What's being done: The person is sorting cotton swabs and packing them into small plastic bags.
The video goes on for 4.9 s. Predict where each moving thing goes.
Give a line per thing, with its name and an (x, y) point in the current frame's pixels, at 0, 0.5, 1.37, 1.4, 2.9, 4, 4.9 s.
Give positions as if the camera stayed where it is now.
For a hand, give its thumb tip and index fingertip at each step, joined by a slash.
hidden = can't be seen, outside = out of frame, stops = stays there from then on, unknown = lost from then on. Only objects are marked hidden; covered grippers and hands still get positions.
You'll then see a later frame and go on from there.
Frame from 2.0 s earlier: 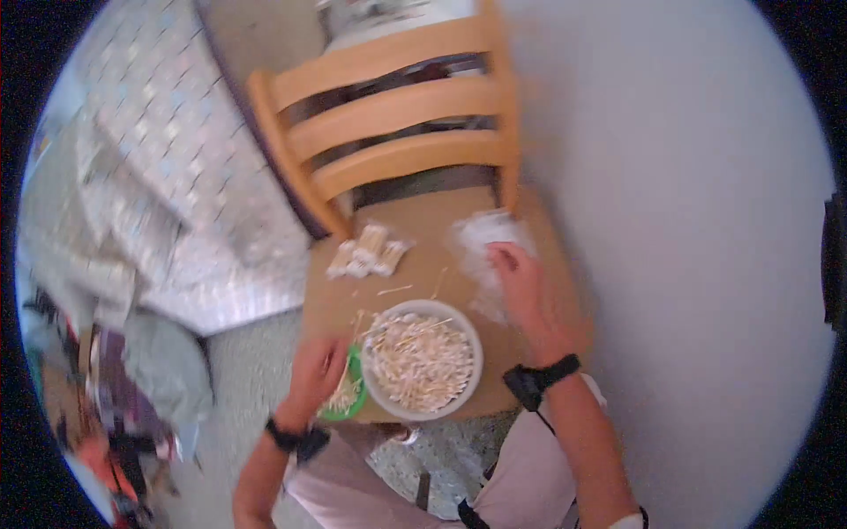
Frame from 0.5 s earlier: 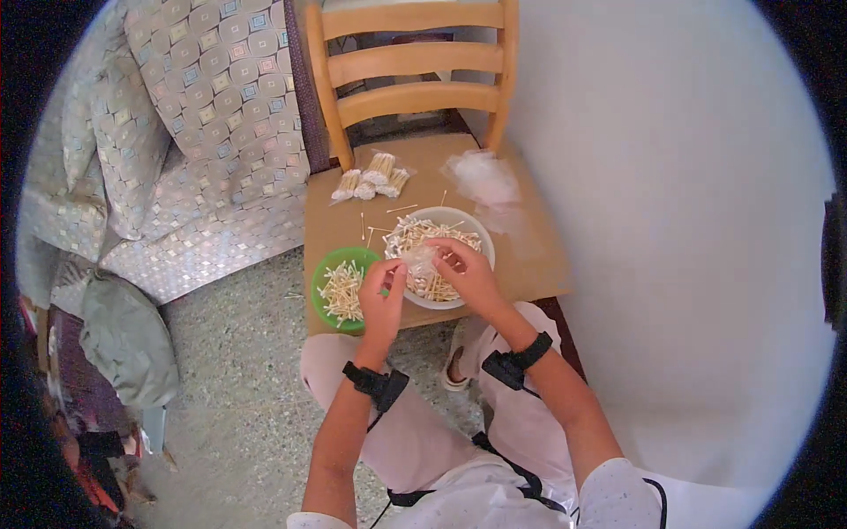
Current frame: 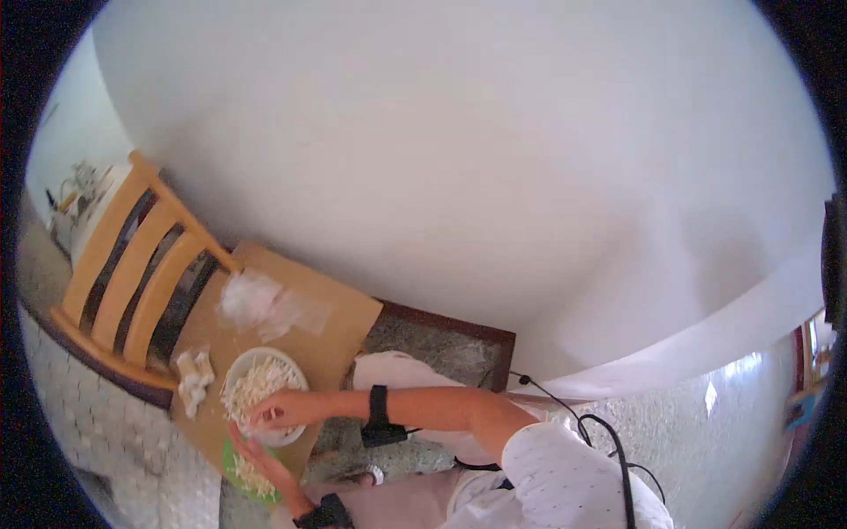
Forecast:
small clear plastic bag: (251, 426) hidden hidden hidden hidden hidden (371, 444)
left hand: (253, 437)/(240, 422) (271, 426)/(262, 416) (291, 416)/(288, 405) (288, 416)/(285, 405) (288, 365)/(284, 347) (313, 335)/(310, 313) (347, 462)/(335, 446)
right hand: (270, 431)/(253, 422) (286, 381)/(277, 378) (351, 423)/(336, 419) (351, 421)/(337, 418) (362, 439)/(363, 428) (345, 425)/(340, 422) (379, 433)/(383, 433)

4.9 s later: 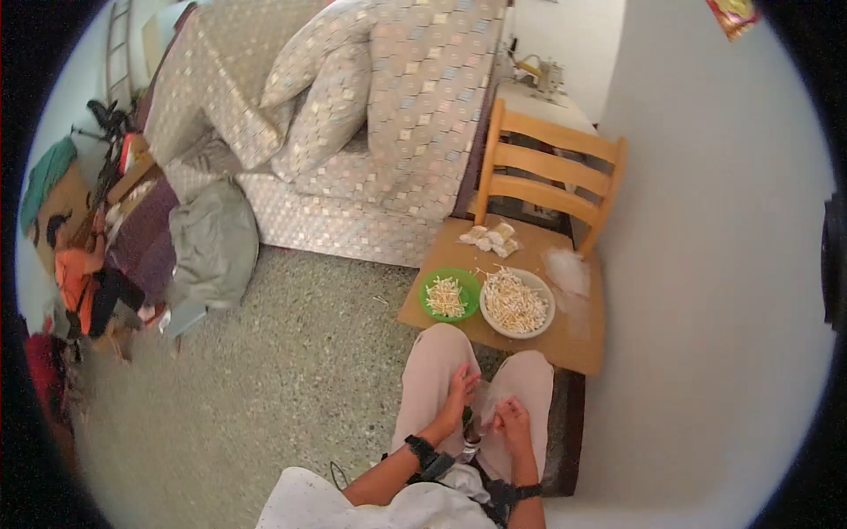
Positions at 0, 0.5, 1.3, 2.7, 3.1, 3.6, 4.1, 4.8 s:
small clear plastic bag: (484, 401) (495, 352) (480, 343) (488, 304) (488, 314) (464, 301) (479, 312) (463, 300)
left hand: (464, 380)/(471, 368) (491, 368)/(490, 349) (466, 342)/(464, 335) (471, 302)/(469, 299) (481, 304)/(479, 301) (463, 293)/(458, 289) (479, 304)/(475, 296) (456, 286)/(455, 282)
right hand: (500, 406)/(498, 410) (500, 355)/(500, 355) (490, 351)/(494, 349) (491, 309)/(492, 309) (502, 311)/(504, 308) (509, 319)/(519, 304) (514, 304)/(518, 303) (513, 307)/(512, 309)

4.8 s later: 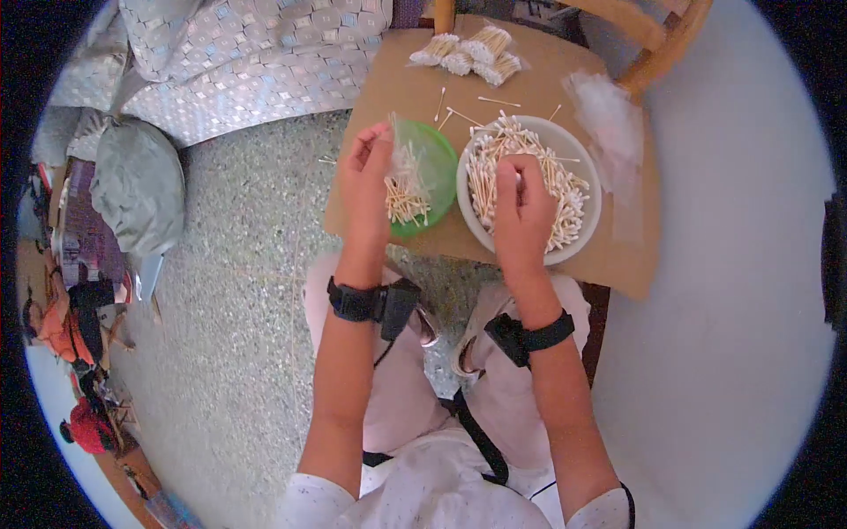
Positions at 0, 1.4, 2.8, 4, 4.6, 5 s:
small clear plastic bag: (408, 156) (424, 172) (415, 153) (427, 145) (390, 142) (400, 164)
wooden cotton swab: (517, 181) (562, 180) (486, 164) (473, 151) (474, 155) (452, 169)
left hand: (387, 134)/(388, 125) (422, 156)/(410, 130) (409, 145)/(397, 116) (421, 159)/(404, 128) (363, 131)/(357, 118) (384, 138)/(389, 131)
right hand: (504, 167)/(502, 167) (558, 192)/(549, 165) (488, 175)/(483, 156) (461, 151)/(449, 154) (451, 160)/(445, 174) (429, 179)/(420, 183)

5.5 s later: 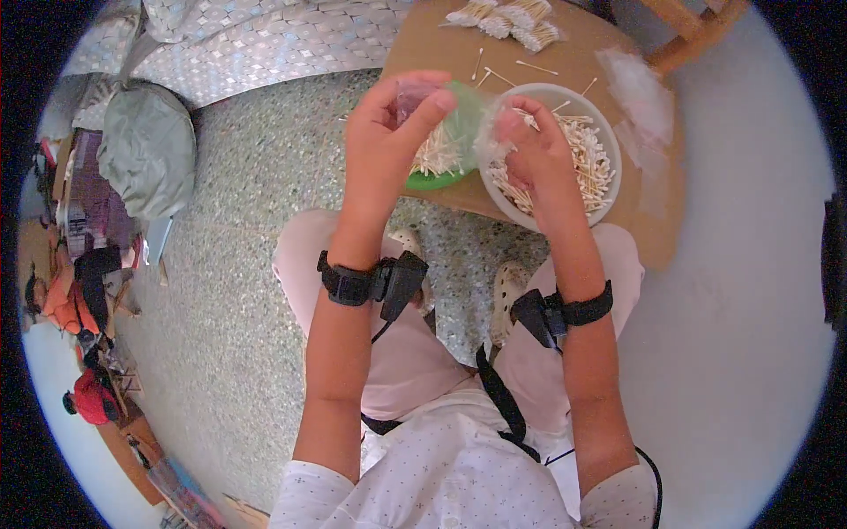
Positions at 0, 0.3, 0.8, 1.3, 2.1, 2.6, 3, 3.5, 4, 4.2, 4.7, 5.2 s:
small clear plastic bag: (461, 122) (476, 111) (452, 113) (446, 102) (462, 112) (463, 127) (464, 122) (466, 119) (461, 114) (455, 100) (454, 100) (455, 90)
wooden cotton swab: (529, 122) (567, 120) (539, 123) (527, 124) (493, 130) (510, 121) (508, 122) (558, 135) (533, 100) (511, 97) (515, 100) (491, 108)
left hand: (442, 95)/(439, 83) (439, 90)/(437, 85) (416, 81)/(423, 80) (405, 78)/(404, 76) (467, 137)/(469, 89) (455, 124)/(452, 105) (456, 121)/(452, 104) (455, 118)/(453, 105) (451, 115)/(452, 92) (450, 111)/(444, 93) (443, 105)/(436, 85) (480, 135)/(477, 117)
right hand: (506, 113)/(500, 115) (546, 103)/(536, 102) (492, 130)/(476, 122) (501, 117)/(497, 88) (476, 129)/(470, 119) (492, 122)/(478, 111) (498, 132)/(480, 114) (566, 104)/(532, 98) (535, 103)/(523, 107) (513, 107)/(512, 95) (503, 109)/(503, 98) (493, 113)/(497, 103)

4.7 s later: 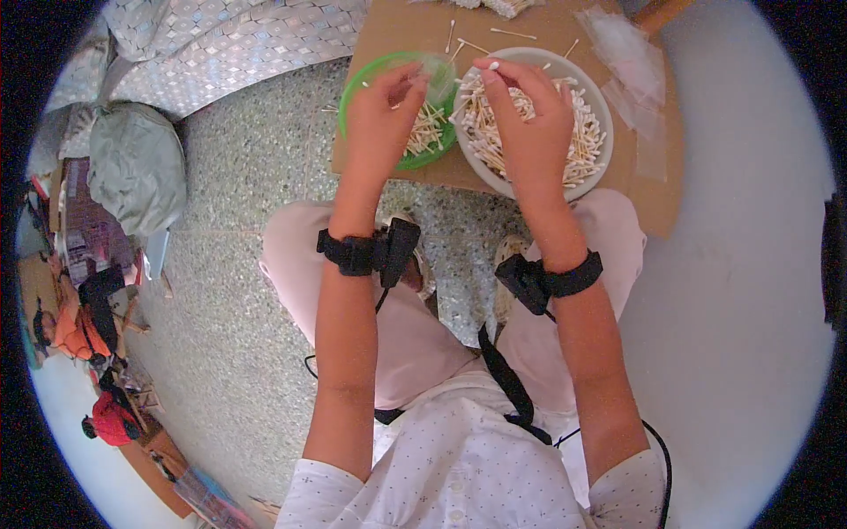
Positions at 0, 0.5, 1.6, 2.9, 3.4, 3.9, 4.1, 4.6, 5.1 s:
small clear plastic bag: (434, 77) (432, 66) (437, 69) (427, 61) (416, 63) (412, 53) (421, 52) (434, 52) (431, 55)
wooden cotton swab: (496, 70) (472, 80) (456, 77) (460, 85) (433, 90) (436, 88) (462, 88) (472, 59) (473, 84)
left hand: (423, 82)/(415, 64) (463, 109)/(459, 92) (437, 85)/(434, 75) (444, 104)/(426, 62) (445, 93)/(412, 45) (440, 89)/(422, 54) (424, 75)/(414, 54) (374, 57)/(377, 54) (330, 65)/(332, 47)
right hand: (483, 80)/(484, 70) (474, 86)/(478, 75) (480, 83)/(478, 79) (483, 87)/(484, 77) (462, 100)/(457, 82) (455, 110)/(457, 86) (462, 98)/(468, 81) (496, 79)/(493, 66) (499, 102)/(498, 86)

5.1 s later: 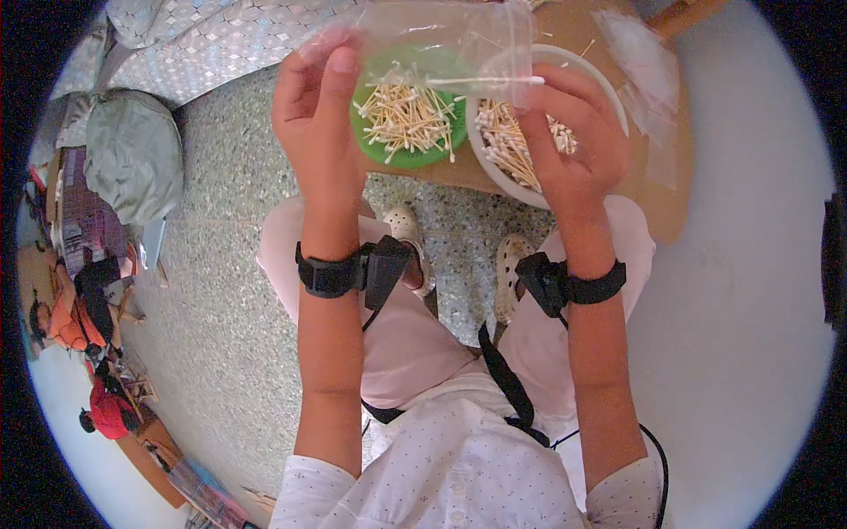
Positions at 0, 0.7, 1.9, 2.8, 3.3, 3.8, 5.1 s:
small clear plastic bag: (443, 48) (439, 38) (472, 74) (460, 52) (475, 54) (480, 52) (458, 59)
wooden cotton swab: (487, 81) (489, 54) (523, 64) (490, 90) (495, 79) (508, 79) (472, 75)
left hand: (334, 54)/(336, 36) (334, 51)/(338, 36) (392, 63)/(385, 31) (363, 48)/(350, 26) (411, 68)/(415, 60) (412, 65)/(410, 55) (406, 64)/(409, 57)
right hand: (513, 101)/(514, 85) (519, 77)/(526, 62) (532, 67)/(533, 52) (459, 101)/(456, 94) (483, 75)/(467, 67) (487, 76)/(478, 63) (511, 63)/(494, 59)

